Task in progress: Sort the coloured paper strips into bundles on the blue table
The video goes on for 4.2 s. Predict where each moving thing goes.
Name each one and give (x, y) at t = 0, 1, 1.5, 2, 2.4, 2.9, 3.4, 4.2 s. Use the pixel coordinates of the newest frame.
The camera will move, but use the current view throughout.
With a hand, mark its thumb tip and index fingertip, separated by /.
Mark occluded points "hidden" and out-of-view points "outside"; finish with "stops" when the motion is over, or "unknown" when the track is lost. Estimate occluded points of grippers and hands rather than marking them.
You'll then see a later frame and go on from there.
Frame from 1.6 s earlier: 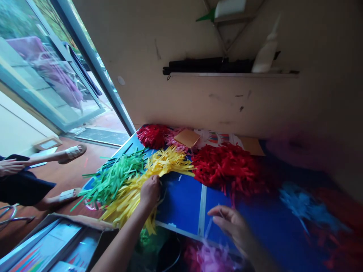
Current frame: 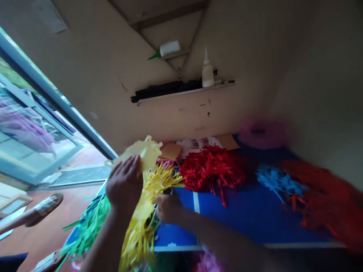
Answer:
yellow fringed paper sheet: (142, 160) (213, 212) (210, 209) (214, 211) (212, 210) (211, 211) (212, 212) (213, 208)
thin pale plastic string: hidden hidden hidden (269, 241) (238, 237) hidden hidden (230, 232)
left hand: (139, 167)/(140, 155) (205, 226)/(215, 222) (209, 224)/(215, 222) (204, 221)/(207, 224) (201, 216)/(204, 219) (199, 211)/(201, 218) (201, 210)/(203, 208) (201, 213)/(205, 212)

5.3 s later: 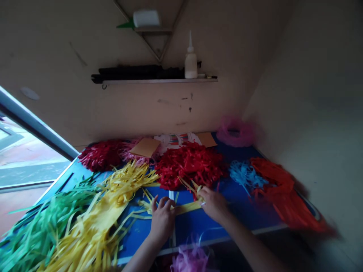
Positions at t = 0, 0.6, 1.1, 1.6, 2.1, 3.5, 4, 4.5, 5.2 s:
yellow fringed paper sheet: (187, 207) (186, 209) (188, 208) (188, 206) (190, 210) (202, 231) (203, 238) (189, 230) (180, 233)
thin pale plastic string: hidden hidden hidden hidden (206, 222) hidden hidden (222, 216) (200, 233)
right hand: (198, 204)/(197, 200) (196, 208)/(197, 211) (199, 204)/(200, 206) (197, 206)/(198, 210) (200, 210)/(200, 212) (199, 227)/(197, 227) (199, 222)/(199, 218) (227, 183)/(224, 182) (196, 225)/(193, 226)

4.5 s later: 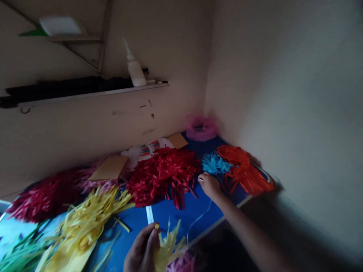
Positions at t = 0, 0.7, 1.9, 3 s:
yellow fringed paper sheet: (166, 246) (156, 255) (160, 260) outside
thin pale plastic string: (201, 214) (178, 243) (181, 244) (173, 236)
left hand: (154, 233)/(155, 228) (165, 243)/(170, 242) (172, 254)/(172, 249) (165, 245)/(169, 239)
right hand: (201, 180)/(198, 180) (174, 237)/(170, 239) (175, 246)/(180, 244) (175, 226)/(181, 229)

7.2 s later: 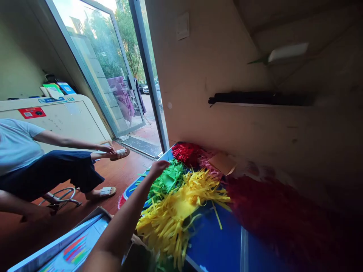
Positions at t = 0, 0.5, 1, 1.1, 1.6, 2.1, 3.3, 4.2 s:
green fringed paper sheet: hidden hidden hidden (164, 174) (170, 169) (182, 160) (246, 240) (263, 264)
left hand: (171, 170)/(169, 167) (175, 179)/(175, 175) (167, 161)/(165, 160) (166, 160)/(165, 159) unknown

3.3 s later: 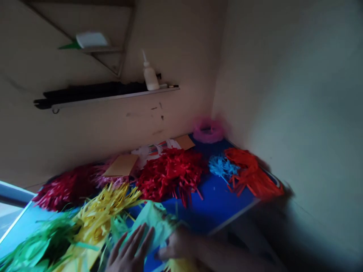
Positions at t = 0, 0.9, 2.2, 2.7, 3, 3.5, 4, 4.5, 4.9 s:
green fringed paper sheet: (150, 225) (173, 222) (175, 220) (176, 217) (176, 217) (175, 214) (174, 218) (173, 217) (172, 215)
left hand: (138, 252)/(154, 229) (157, 241)/(164, 230) (164, 221)/(163, 231) (166, 227)/(170, 227) (165, 231)/(170, 223) (168, 223)/(170, 221) (164, 228)/(166, 229) (162, 221)/(164, 228) (159, 221)/(160, 227)
right hand: (149, 263)/(145, 242) (187, 216)/(184, 220) (183, 210)/(186, 213) (187, 215)/(181, 213) (188, 214)/(182, 211) (185, 213)/(182, 209) (187, 213)/(184, 213) (182, 206)/(185, 208) (182, 209)/(185, 209)

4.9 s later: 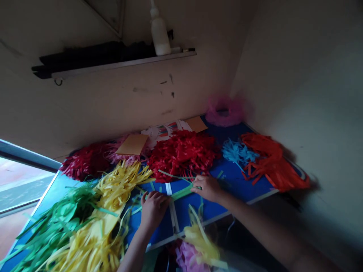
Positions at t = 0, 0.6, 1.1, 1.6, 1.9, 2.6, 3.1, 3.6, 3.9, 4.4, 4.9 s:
left hand: (169, 198)/(170, 203) (175, 206)/(179, 206) (172, 198)/(171, 207) (172, 197)/(175, 198) (176, 201)/(179, 199) (175, 205)/(176, 206) (175, 201)/(176, 201) (178, 199)/(182, 200) (176, 202)/(182, 201) (177, 204)/(182, 202) (177, 205)/(180, 205)
right hand: (192, 189)/(194, 190) (196, 197)/(194, 197) (192, 191)/(195, 192) (194, 189)/(193, 186) (195, 193)/(197, 195) (197, 193)/(197, 193) (195, 190)/(196, 189) (192, 192)/(194, 193) (191, 193)/(193, 196) (191, 195)/(192, 197) (196, 193)/(196, 195)

